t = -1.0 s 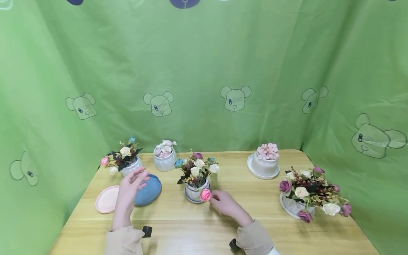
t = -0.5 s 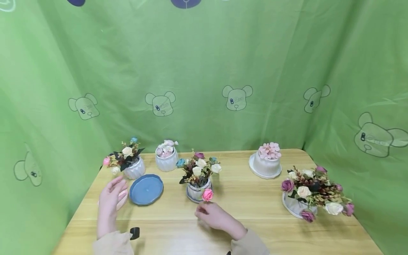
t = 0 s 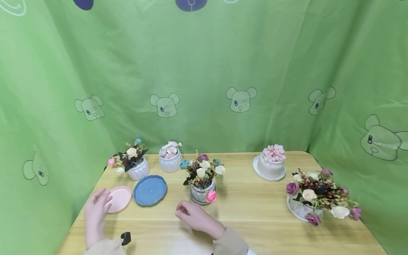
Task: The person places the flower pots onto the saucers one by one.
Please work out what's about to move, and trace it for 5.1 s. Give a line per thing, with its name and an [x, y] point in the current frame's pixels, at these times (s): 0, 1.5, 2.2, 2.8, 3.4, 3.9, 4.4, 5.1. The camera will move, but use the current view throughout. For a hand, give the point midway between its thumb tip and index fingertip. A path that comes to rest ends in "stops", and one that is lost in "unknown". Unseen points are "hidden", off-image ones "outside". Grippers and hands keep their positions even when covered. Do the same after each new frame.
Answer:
left hand: [120, 187] [114, 205] [114, 207] stops
right hand: [186, 211] [155, 170] [153, 168] [150, 166] [148, 164] [148, 164] [147, 165] [146, 162]

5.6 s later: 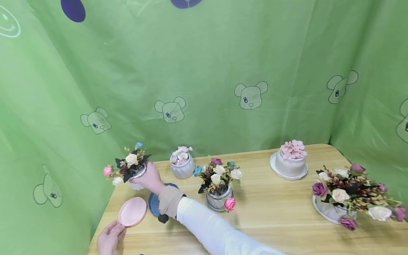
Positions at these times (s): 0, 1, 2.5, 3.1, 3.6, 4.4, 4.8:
white ribbed pot with pink, cream and blue roses: [135, 171] [122, 194] [124, 204] stops
left hand: [132, 221] [131, 223] [131, 222] [131, 222] [131, 222] [113, 227] [97, 223]
right hand: [147, 170] [134, 192] [137, 201] [137, 202] [137, 202] [145, 197] [156, 187]

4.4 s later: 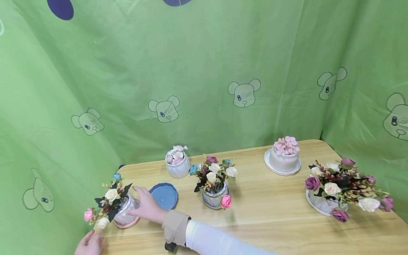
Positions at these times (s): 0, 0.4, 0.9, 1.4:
left hand: [108, 230] [92, 226] [98, 214] [124, 202]
right hand: [141, 198] [152, 188] [171, 173] [187, 164]

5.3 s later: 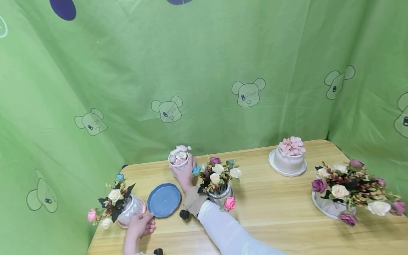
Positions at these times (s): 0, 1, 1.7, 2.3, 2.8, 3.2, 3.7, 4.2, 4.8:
white ribbed pot with small pale pink and white flowers: hidden [175, 159] [170, 164] [165, 172] [163, 177] [161, 183] [159, 188] [160, 191] [160, 191]

